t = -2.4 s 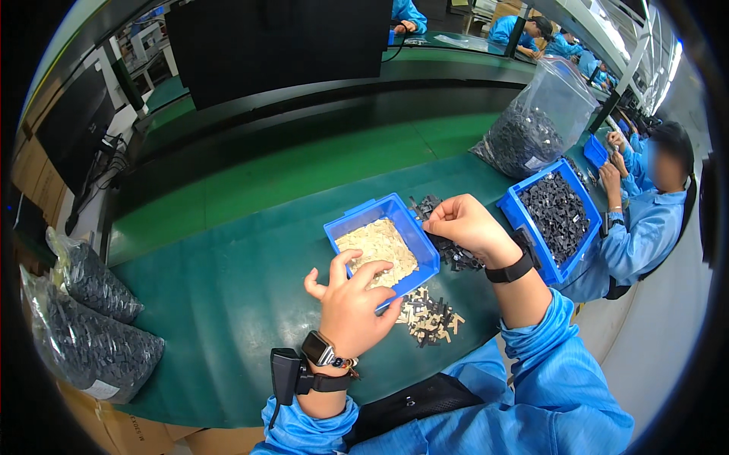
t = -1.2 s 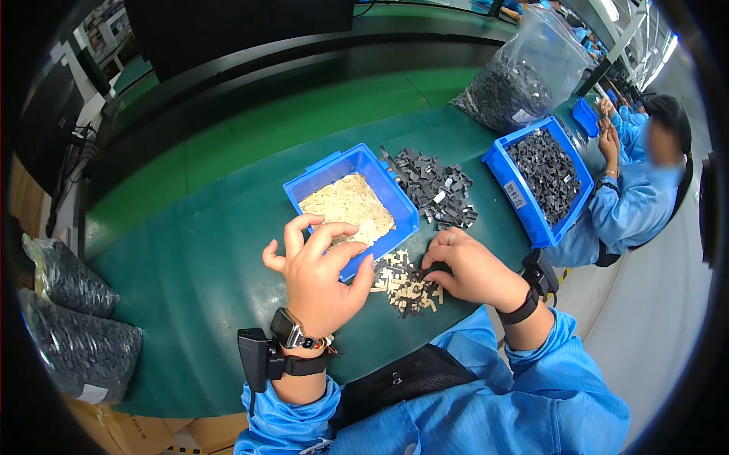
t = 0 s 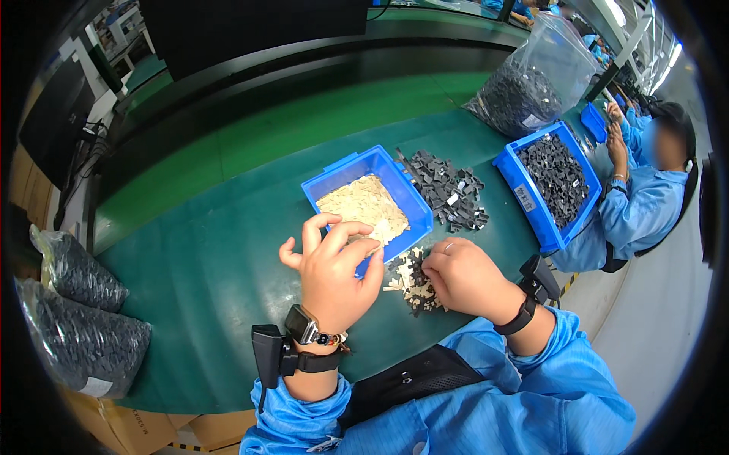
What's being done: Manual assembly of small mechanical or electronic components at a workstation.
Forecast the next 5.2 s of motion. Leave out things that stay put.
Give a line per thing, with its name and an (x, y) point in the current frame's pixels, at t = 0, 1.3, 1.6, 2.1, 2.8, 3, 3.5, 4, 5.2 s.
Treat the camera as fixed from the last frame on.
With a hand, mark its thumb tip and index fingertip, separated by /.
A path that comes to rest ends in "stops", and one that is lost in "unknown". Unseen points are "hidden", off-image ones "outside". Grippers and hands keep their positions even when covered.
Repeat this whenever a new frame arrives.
small black flexible adhesive strip: hidden (374, 240) (376, 243) (375, 241) (369, 232) (368, 231) (372, 234) (372, 234) (389, 231)
left hand: (374, 253)/(375, 252) (373, 246)/(376, 245) (371, 246)/(375, 248) (367, 247)/(374, 245) (363, 241)/(366, 239) (364, 239)/(366, 234) (371, 241)/(369, 237) (369, 241)/(366, 237) (360, 245)/(360, 246)
right hand: (433, 274)/(430, 270) (385, 250)/(379, 240) (389, 245)/(380, 237) (386, 248)/(381, 240) (395, 232)/(392, 229) (395, 233)/(390, 231) (379, 240)/(374, 233) (380, 239)/(376, 235) (397, 236)/(396, 233)

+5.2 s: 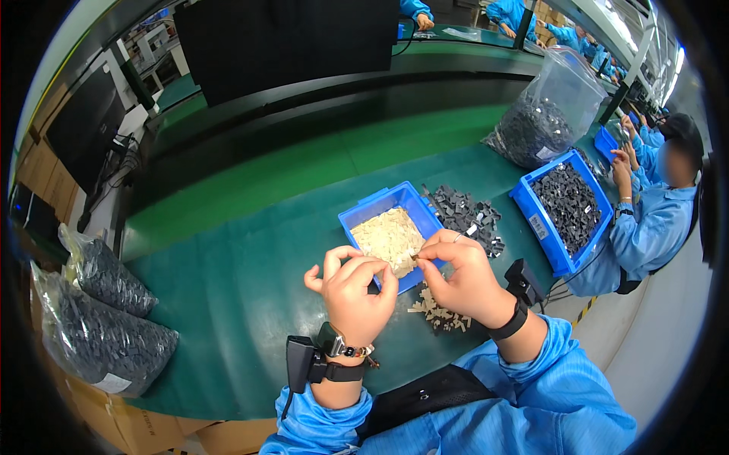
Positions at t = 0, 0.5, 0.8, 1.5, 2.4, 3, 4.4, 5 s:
small black flexible adhesive strip: (415, 258) (409, 252) (396, 256) hidden (455, 229) (442, 220) hidden hidden
left hand: (388, 270)/(388, 271) (399, 271)/(400, 268) (397, 263)/(395, 261) (394, 278)/(402, 270) (393, 279)/(411, 264) (389, 282)/(409, 259) (384, 282)/(407, 254) (400, 282)/(414, 264)
right hand: (421, 262)/(420, 260) (422, 266)/(421, 261) (415, 277)/(407, 267) (408, 278)/(406, 269) (455, 226)/(458, 233) (446, 219)/(451, 228) (463, 301)/(457, 294) (466, 293)/(462, 289)

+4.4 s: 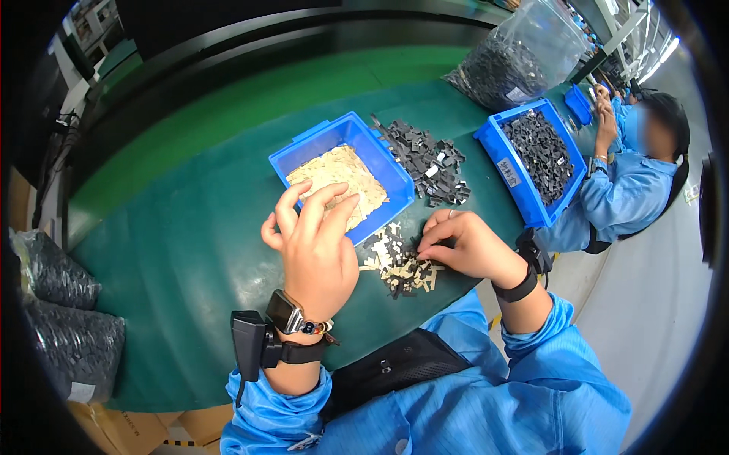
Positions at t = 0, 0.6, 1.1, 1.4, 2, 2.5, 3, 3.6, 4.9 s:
small black flexible adhesive strip: (417, 255) (423, 246) (387, 241) (373, 231) (366, 214) (361, 221) (354, 220) (346, 204) (368, 209)
left hand: (327, 236)/(353, 201) (347, 235)/(362, 212) (383, 246)/(381, 239) (367, 236)/(367, 235) (369, 238)/(369, 231) (361, 230)/(363, 227) (349, 223)/(352, 222) (340, 216)/(337, 213) (328, 224)/(329, 221)
right hand: (424, 256)/(417, 248) (427, 247)/(423, 242) (408, 256)/(397, 242) (403, 253)/(396, 240) (388, 224)/(381, 217) (373, 223)/(366, 216) (363, 217)/(357, 212) (365, 207)/(354, 199) (382, 214)/(383, 210)

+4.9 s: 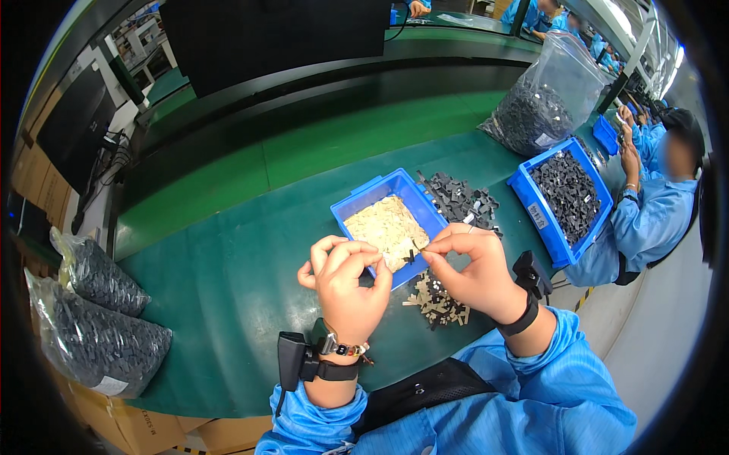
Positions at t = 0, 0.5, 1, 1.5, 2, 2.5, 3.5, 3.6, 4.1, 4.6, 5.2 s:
small black flexible adhesive strip: (413, 253) (408, 251) (403, 256) (457, 238) (446, 221) hidden hidden hidden hidden hidden hidden
small black flexible adhesive strip: hidden hidden hidden hidden hidden hidden hidden (421, 257) (407, 260) (399, 259) (397, 255)
left hand: (378, 264)/(379, 262) (395, 267)/(397, 262) (395, 265)/(396, 260) (412, 283)/(409, 274) (409, 283)/(406, 286) (408, 284)/(405, 286) (407, 281)/(397, 286) (410, 280)/(400, 281) (400, 270)/(402, 267) (397, 267)/(399, 268) (388, 266)/(388, 266)
right hand: (425, 257)/(425, 254) (418, 264)/(421, 260) (411, 268)/(412, 258) (456, 238)/(456, 241) (448, 221)/(448, 225) (451, 221)/(467, 224) (438, 271)/(434, 266) (436, 265)/(431, 263) (417, 261)/(411, 256) (411, 266)/(405, 259) (427, 248)/(419, 240)

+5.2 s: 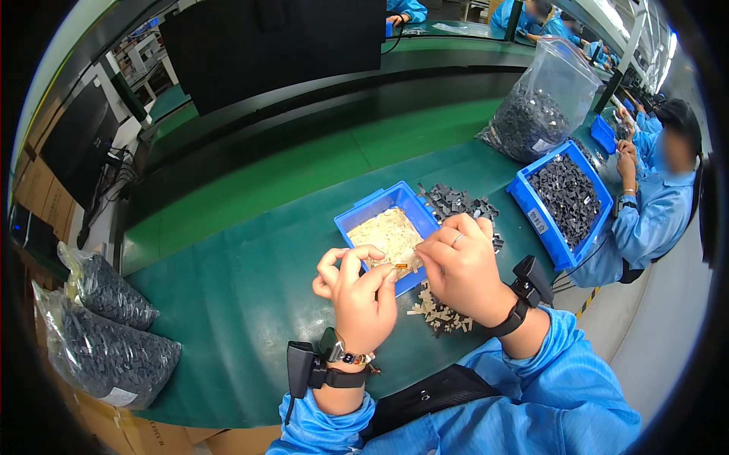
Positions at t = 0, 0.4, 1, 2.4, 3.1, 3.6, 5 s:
small black flexible adhesive strip: (401, 266) (405, 269) (407, 272) (419, 270) (410, 274) (398, 271) (433, 280)
small dark plastic housing: hidden hidden hidden hidden hidden (496, 238) (425, 288)
left hand: (392, 277)/(392, 276) (397, 277)/(398, 279) (401, 279)/(401, 275) (391, 278)/(392, 275) (396, 278)/(397, 276) (393, 279)/(393, 273) (420, 294)/(419, 278)
right hand: (429, 258)/(421, 250) (423, 271)/(414, 266) (418, 278)/(413, 275) (425, 274)/(429, 266) (417, 283)/(420, 275) (500, 248)/(497, 229) (434, 289)/(432, 284)

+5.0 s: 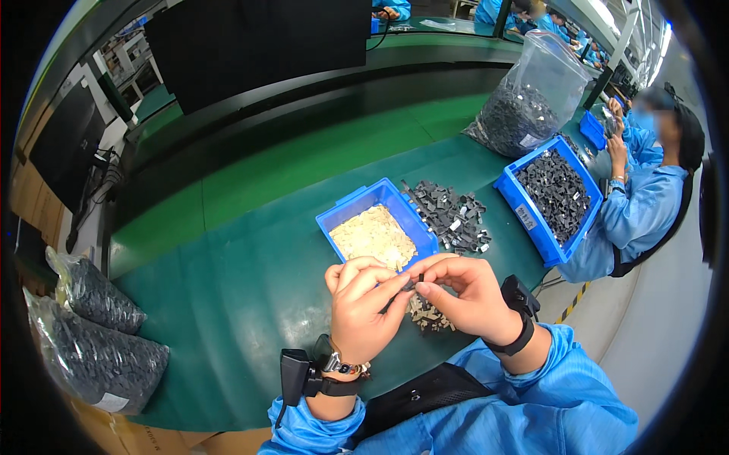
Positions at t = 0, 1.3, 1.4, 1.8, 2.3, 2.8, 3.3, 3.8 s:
small dark plastic housing: (411, 287) (412, 289) (412, 288) (420, 298) (418, 304) hidden hidden hidden
small dark plastic housing: hidden hidden hidden hidden hidden hidden (465, 239) (468, 218)
left hand: (406, 293)/(405, 277) (409, 297)/(409, 280) (410, 298)/(409, 280) (418, 306)/(410, 299) (423, 312)/(401, 314) (422, 323)/(375, 318) (412, 299)/(377, 309) (393, 284)/(379, 300)
right hand: (420, 288)/(419, 283) (420, 291)/(418, 287) (420, 290)/(417, 288) (430, 291)/(438, 290) (418, 307)/(409, 302) (577, 195)/(557, 222) (468, 244)/(468, 239) (469, 224)/(466, 225)

